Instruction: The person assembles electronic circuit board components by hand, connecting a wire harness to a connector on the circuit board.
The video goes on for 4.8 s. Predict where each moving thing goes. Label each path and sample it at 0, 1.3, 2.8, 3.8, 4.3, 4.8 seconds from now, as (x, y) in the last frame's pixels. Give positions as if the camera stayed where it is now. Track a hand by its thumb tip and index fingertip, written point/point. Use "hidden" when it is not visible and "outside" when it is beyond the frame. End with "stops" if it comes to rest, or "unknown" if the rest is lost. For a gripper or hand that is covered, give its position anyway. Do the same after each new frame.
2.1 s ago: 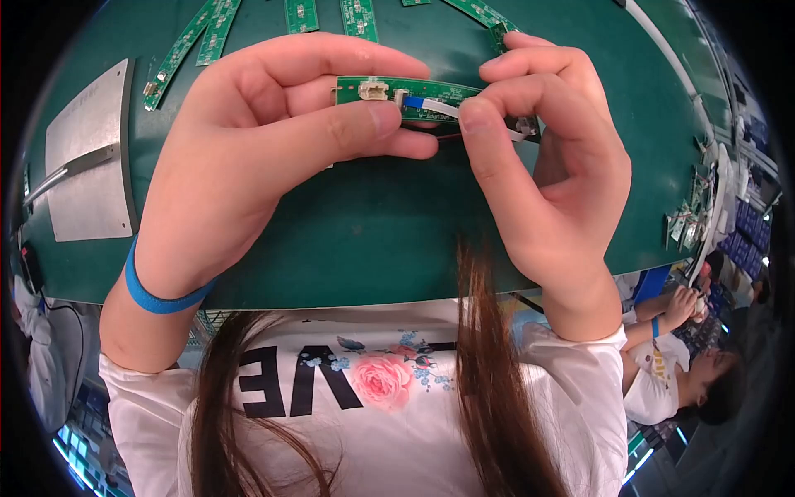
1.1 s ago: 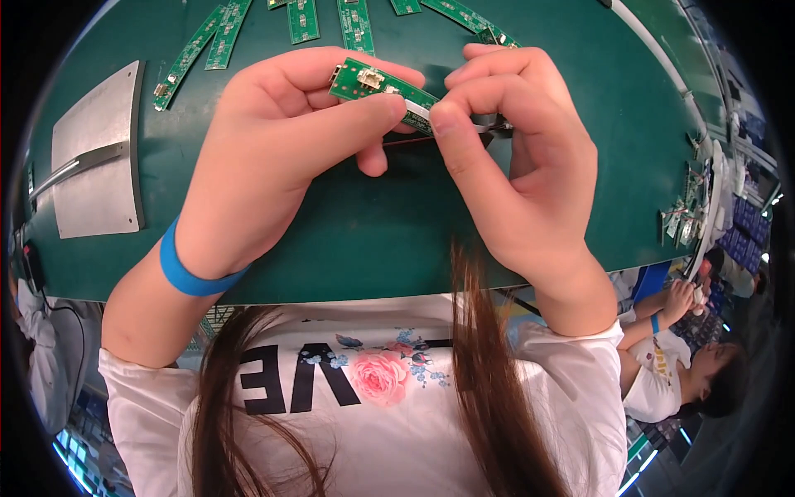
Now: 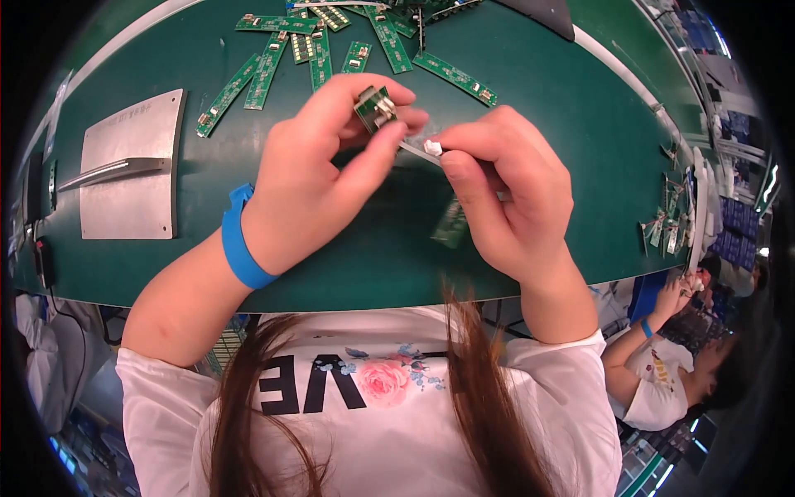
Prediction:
narrow green circuit board: (375, 109) (543, 109) (605, 102) (605, 102) hidden hidden
circuit board with wire harness: (452, 221) (574, 146) (628, 171) (628, 171) (628, 171) hidden
narrow green circuit board: (356, 58) (356, 58) (419, 173) (405, 174) (397, 179) (375, 113)
circuit board with wire harness: hidden (455, 4) (455, 4) (524, 136) (486, 103) (486, 116)
left hand: (396, 131)/(403, 96) (373, 92)/(391, 48) (377, 215)/(375, 196) (380, 191)/(386, 168) (380, 193)/(388, 172) (359, 136)/(355, 119)
right hand: (440, 156)/(433, 147) (571, 100)/(575, 102) (425, 167)/(430, 164) (556, 106)/(546, 88) (565, 61)/(538, 56) (584, 83)/(574, 64)

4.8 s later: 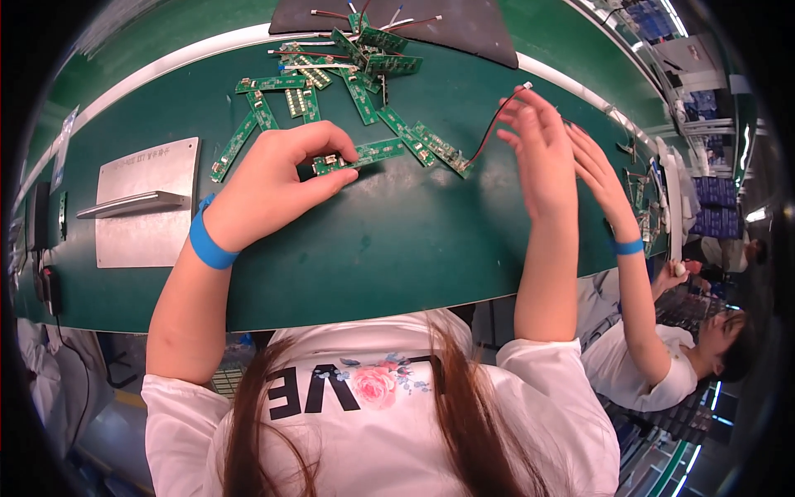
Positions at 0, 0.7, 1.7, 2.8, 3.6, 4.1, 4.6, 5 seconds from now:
narrow green circuit board: (358, 157) (341, 135) (380, 173) (377, 173) (379, 174) (378, 169) (371, 174) (370, 163)
circuit board with wire harness: (441, 149) (425, 144) (429, 199) (419, 210) (420, 211) (422, 216) (437, 201) (436, 201)
left hand: (347, 175)/(343, 163) (338, 151)/(333, 139) (363, 187)/(374, 161) (361, 179)/(377, 158) (364, 181)/(380, 160) (366, 179)/(385, 156) (371, 187)/(388, 167) (360, 165)/(370, 159)
right hand: (518, 106)/(513, 91) (434, 186)/(426, 174) (424, 178)/(430, 182) (412, 184)/(414, 189) (412, 185)/(412, 191) (416, 180)/(413, 182) (398, 191)/(405, 190) (465, 134)/(496, 116)

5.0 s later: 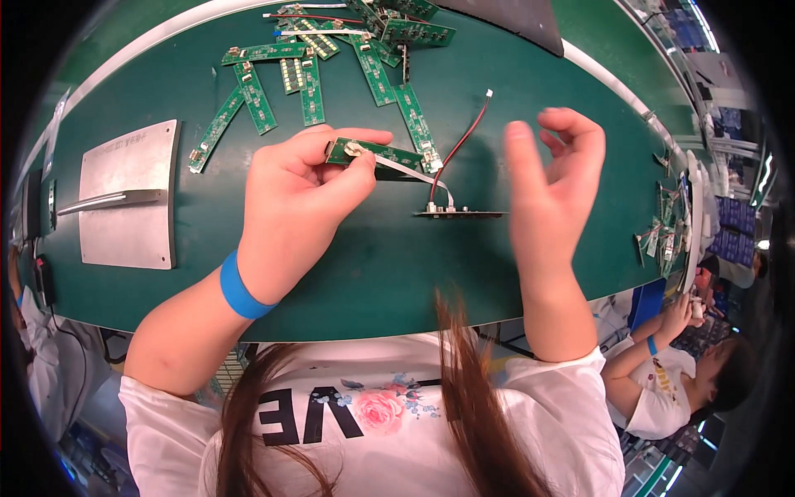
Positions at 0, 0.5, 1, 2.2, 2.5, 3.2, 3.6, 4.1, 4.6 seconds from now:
narrow green circuit board: (379, 159) (375, 138) (384, 137) (350, 125) (345, 133) (368, 171) (379, 184) (384, 198) (384, 202)
circuit board with wire harness: (460, 214) (456, 208) (444, 207) (404, 195) (430, 248) hidden hidden (436, 246) (427, 253)
left hand: (366, 160)/(380, 153) (375, 156)/(390, 132) (380, 160)/(395, 132) (344, 137)/(351, 118) (363, 161)/(373, 113) (370, 191)/(389, 166) (368, 201)/(396, 164) (374, 221)/(413, 150) (365, 237)/(404, 173)
right hand: (504, 131)/(544, 113) (455, 122)/(477, 129) (431, 132)/(451, 146) (606, 176)/(492, 101) (439, 182)/(421, 187) (410, 189)/(405, 170) (416, 201)/(414, 189) (424, 211)/(424, 202) (410, 220)/(411, 213)

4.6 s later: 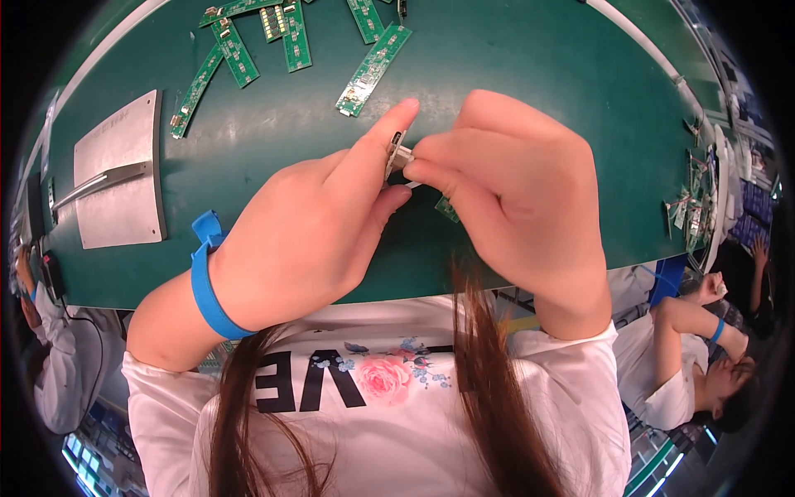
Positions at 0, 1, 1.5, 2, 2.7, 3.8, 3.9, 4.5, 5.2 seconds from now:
narrow green circuit board: (396, 154) (662, 68) (662, 68) (662, 68) (662, 68) hidden hidden hidden hidden
circuit board with wire harness: (448, 209) (665, 131) (665, 131) (665, 131) (665, 131) hidden hidden hidden hidden
narrow green circuit board: (374, 70) (389, 62) (397, 68) (424, 74) (447, 137) (438, 178) (440, 178) (430, 177) (429, 175)
circuit board with wire harness: outside outside outside outside outside (515, 157) (512, 153) (518, 135) (525, 151)
left hand: (372, 192)/(416, 114) (371, 109)/(390, 60) (365, 106)/(392, 70) (411, 128)/(382, 30) (379, 185)/(402, 159) (393, 205)/(415, 183) (393, 203)/(415, 182) (391, 197)/(410, 181) (387, 196)/(409, 179)

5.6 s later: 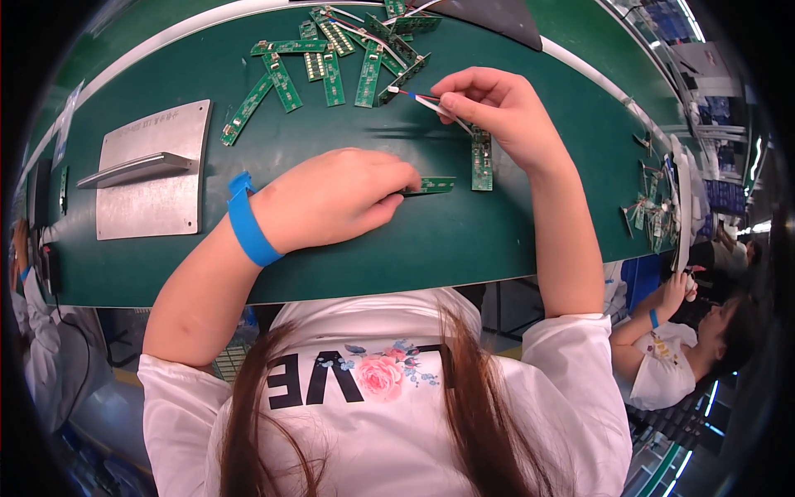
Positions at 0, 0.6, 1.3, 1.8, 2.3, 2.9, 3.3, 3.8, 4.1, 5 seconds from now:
narrow green circuit board: (421, 186) (413, 157) (406, 114) (402, 119) (403, 121) (406, 122) stops
circuit board with wire harness: (482, 159) (478, 166) (448, 153) (429, 150) (431, 150) (434, 151) (438, 153) stops
left hand: (391, 200)/(406, 188) (384, 176)/(400, 160) (384, 141)/(392, 114) (377, 135)/(395, 118) (376, 131)/(393, 117) (377, 132)/(396, 118) (381, 132)/(397, 120) stops
right hand: (446, 99)/(435, 94) (431, 125)/(418, 114) (449, 137)/(452, 135) (442, 137)/(445, 138) (442, 139)/(442, 138) (443, 140)/(442, 134) (443, 140)/(443, 136) (442, 141)/(442, 139) (441, 145)/(440, 143) (437, 143)/(436, 137)

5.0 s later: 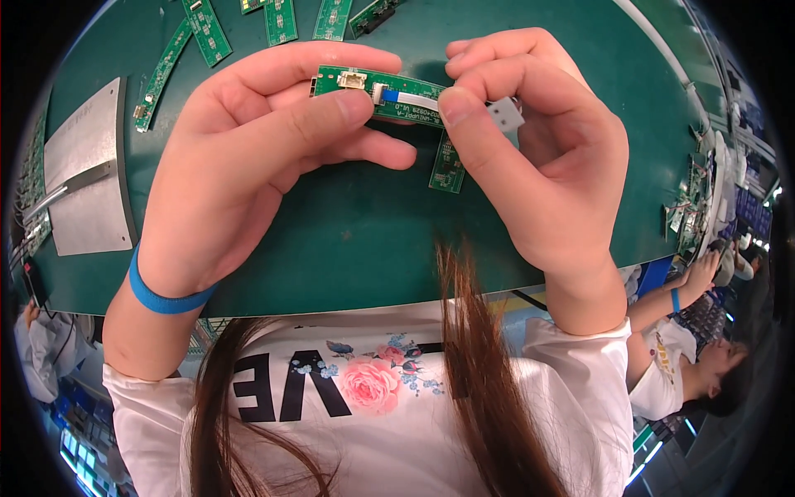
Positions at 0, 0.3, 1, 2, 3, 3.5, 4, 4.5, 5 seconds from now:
narrow green circuit board: (385, 96) (375, 94) (339, 69) (383, 78) (596, 51) (648, 61) stops
circuit board with wire harness: (448, 164) (449, 170) (458, 192) (502, 187) (620, 131) (666, 151) stops
narrow green circuit board: (207, 31) (207, 31) (207, 31) (207, 31) (195, 22) (190, 19) (254, 20) (402, 169) (398, 160)
left hand: (343, 97)/(386, 64) (350, 99)/(393, 66) (330, 69)/(365, 39) (352, 115)/(385, 44) (199, 4)/outside (231, 13)/outside (283, 10)/outside (345, 191)/(351, 177) (349, 180)/(364, 132)
right hand: (449, 114)/(449, 104) (442, 115)/(443, 105) (489, 90)/(479, 25) (440, 106)/(445, 92) (625, 45)/(619, 51) (318, 94)/(335, 41) (297, 84)/(313, 58) (399, 150)/(383, 165) outside

